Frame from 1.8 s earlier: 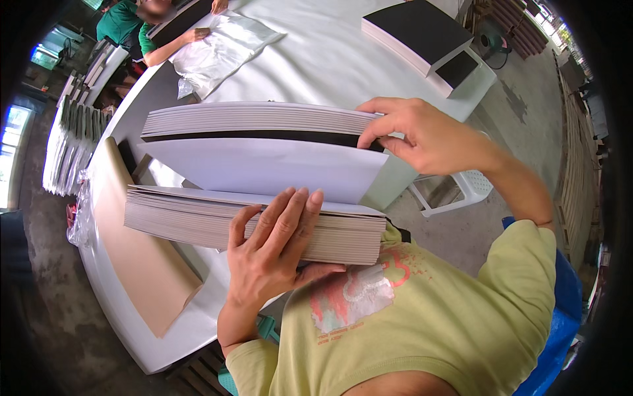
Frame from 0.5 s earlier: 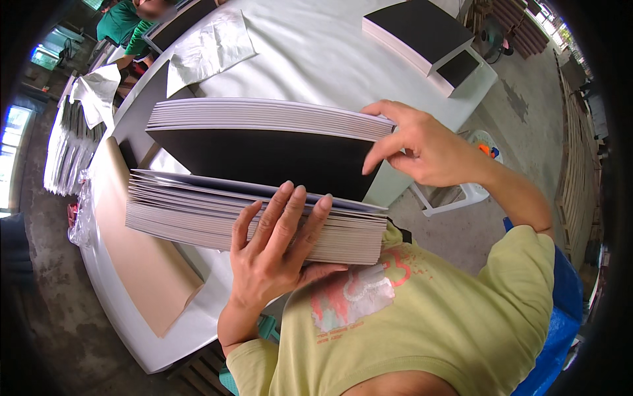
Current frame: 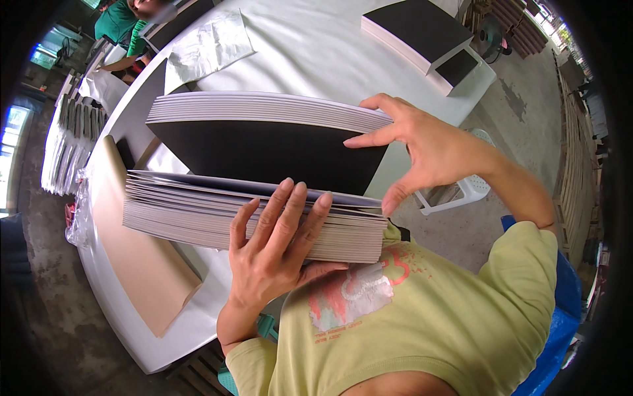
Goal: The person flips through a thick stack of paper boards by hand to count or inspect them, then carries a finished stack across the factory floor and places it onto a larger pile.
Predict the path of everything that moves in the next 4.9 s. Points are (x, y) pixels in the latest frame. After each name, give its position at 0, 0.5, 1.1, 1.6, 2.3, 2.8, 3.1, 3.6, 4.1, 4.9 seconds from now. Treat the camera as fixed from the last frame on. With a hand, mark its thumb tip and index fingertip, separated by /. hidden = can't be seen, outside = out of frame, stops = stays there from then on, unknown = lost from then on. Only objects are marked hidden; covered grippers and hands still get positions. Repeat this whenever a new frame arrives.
thick stack of black-and-white paper boards: (262, 166) (259, 169) (256, 170) (256, 173) (256, 173) (253, 177) (253, 176) (253, 176) (255, 176) (257, 180)
left hand: (346, 261)/(323, 199) (347, 260)/(323, 196) (344, 264)/(322, 199) (345, 265)/(326, 204) (344, 260)/(325, 214) (345, 262)/(325, 218) (344, 263)/(322, 219) (343, 267)/(323, 220) (341, 265)/(327, 212) (341, 268)/(328, 214)
right hand: (390, 219)/(360, 141) (381, 179)/(359, 155) (386, 216)/(356, 149) (397, 151)/(384, 156) (395, 167)/(373, 165) (381, 179)/(369, 166) (377, 172)/(351, 155) (385, 221)/(351, 163) (384, 177)/(354, 164) (382, 194)/(350, 165)

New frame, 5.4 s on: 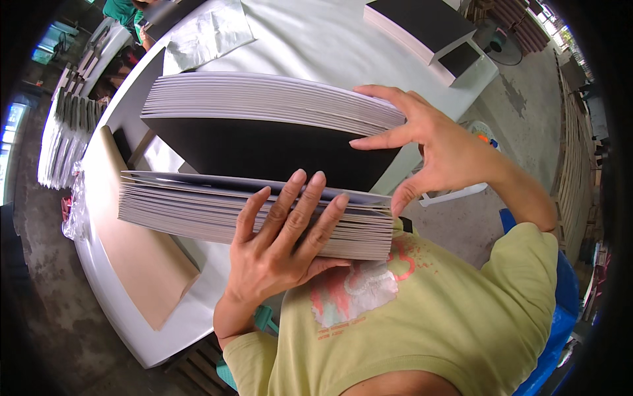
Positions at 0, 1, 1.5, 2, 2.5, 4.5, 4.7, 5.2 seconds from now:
left hand: (347, 260)/(341, 197) (345, 262)/(344, 202) (345, 261)/(344, 205) (348, 262)/(348, 206) (344, 261)/(345, 212) (345, 261)/(346, 207) stops
right hand: (396, 217)/(364, 147) (396, 222)/(369, 153) (388, 178)/(369, 154) (395, 226)/(365, 154) (385, 189)/(363, 155) (399, 175)/(371, 166) (390, 206)/(369, 165) (388, 199)/(365, 162)

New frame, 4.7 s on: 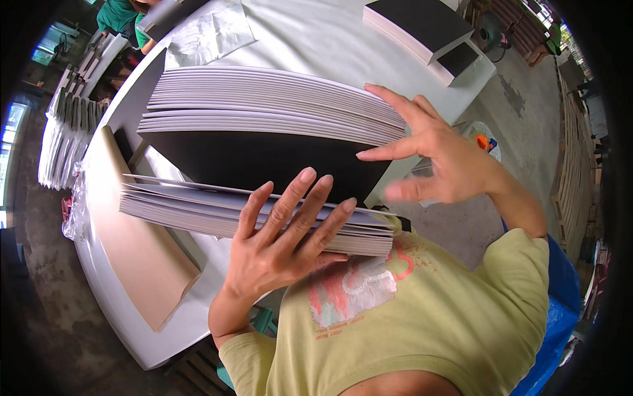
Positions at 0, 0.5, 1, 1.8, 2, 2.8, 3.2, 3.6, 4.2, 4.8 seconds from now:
thick stack of black-and-white paper boards: (269, 150) (270, 151) (271, 150) (272, 152) (273, 151) (274, 158) (274, 160) (268, 164) (268, 146) (432, 84)
thin bunch of black paper boards: hidden hidden hidden hidden hidden hidden hidden hidden (242, 217) (285, 173)
left hand: (349, 259)/(349, 202) (350, 259)/(347, 201) (349, 260)/(349, 202) (348, 259)/(345, 199) (350, 260)/(346, 200) (349, 265)/(343, 208) (342, 259)/(342, 210) (345, 272)/(340, 220) (352, 258)/(317, 227) (365, 157)/(350, 134)
right hand: (393, 199)/(371, 159) (390, 193)/(367, 156) (399, 237)/(367, 166) (395, 225)/(377, 174) (396, 245)/(375, 173) (395, 242)/(375, 188) (393, 264)/(371, 189) (392, 249)/(372, 199) (348, 191)/(423, 121) (506, 104)/(520, 58)

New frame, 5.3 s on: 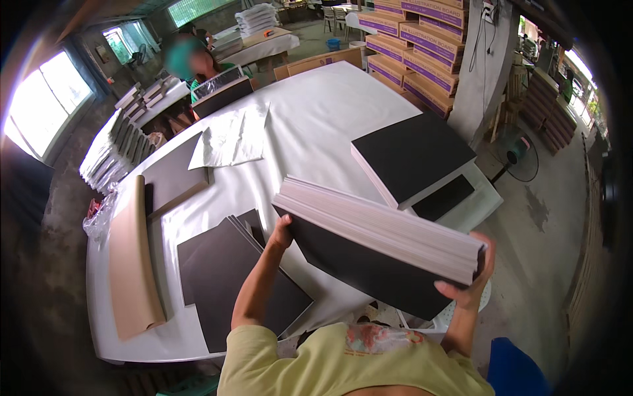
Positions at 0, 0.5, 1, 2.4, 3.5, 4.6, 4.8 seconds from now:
thick stack of black-and-white paper boards: (376, 247) (370, 249) (367, 252) (371, 235) (427, 148) (419, 143) (419, 143)
thick stack of black-and-white paper boards: (193, 257) (193, 257) (193, 257) (193, 257) (193, 257) (216, 286) (257, 273)
left hand: (286, 218)/(298, 202) (274, 225)/(301, 184) (301, 231)/(310, 190) (286, 212)/(299, 184) (391, 97)/(368, 106) (212, 312)/(198, 324) (213, 306)/(212, 317)
right hand: (439, 285)/(473, 237) (435, 296)/(471, 255) (423, 298)/(459, 259) (419, 296)/(446, 271) (456, 196)/(453, 198) (413, 233)/(398, 236) (316, 252)/(311, 252)

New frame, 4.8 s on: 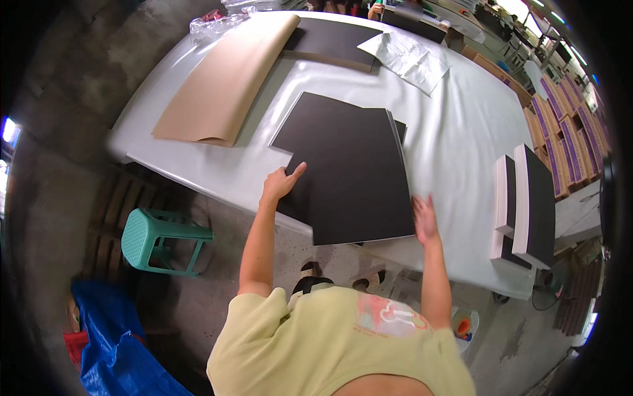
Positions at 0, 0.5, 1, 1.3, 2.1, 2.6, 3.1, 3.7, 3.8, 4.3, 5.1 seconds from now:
thick stack of black-and-white paper boards: (346, 173) (339, 189) (347, 125) (354, 129) (339, 117) (354, 84) (369, 92) (377, 87) stops
left hand: (304, 168)/(282, 177) (319, 215)/(311, 217) (351, 206)/(339, 203) (300, 135)/(282, 107) (251, 111)/(261, 100) (369, 160)/(376, 113) (354, 169)/(371, 128) (347, 175)/(370, 133) (345, 176)/(370, 133) (345, 177)/(367, 139) (337, 179)/(370, 136)
right hand: (429, 200)/(416, 197) (388, 186)/(384, 197) (379, 134)/(393, 102) (389, 152)/(386, 111) (387, 167)/(423, 145) (434, 152)/(413, 137) (421, 142)/(400, 136) (429, 153)/(408, 114) (428, 155)/(407, 118) (431, 129)/(412, 119) (428, 136)/(410, 108)

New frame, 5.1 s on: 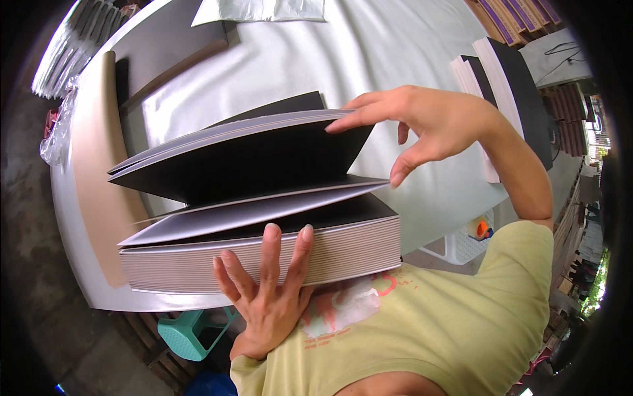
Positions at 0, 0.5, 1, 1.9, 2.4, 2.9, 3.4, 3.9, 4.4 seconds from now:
left hand: (301, 281)/(306, 235) (297, 279)/(305, 234) (294, 279)/(305, 234) (296, 278)/(304, 233) (301, 274)/(301, 232) (298, 278)/(303, 232) (298, 273)/(302, 231) (301, 271)/(301, 228) (299, 263)/(308, 235)
right hand: (395, 183)/(340, 132) (399, 213)/(342, 138) (395, 194)/(334, 151) (400, 206)/(339, 140) (395, 205)/(335, 131) (394, 208)/(335, 132) (394, 165)/(339, 154) (397, 212)/(340, 139) (396, 149)/(359, 155)

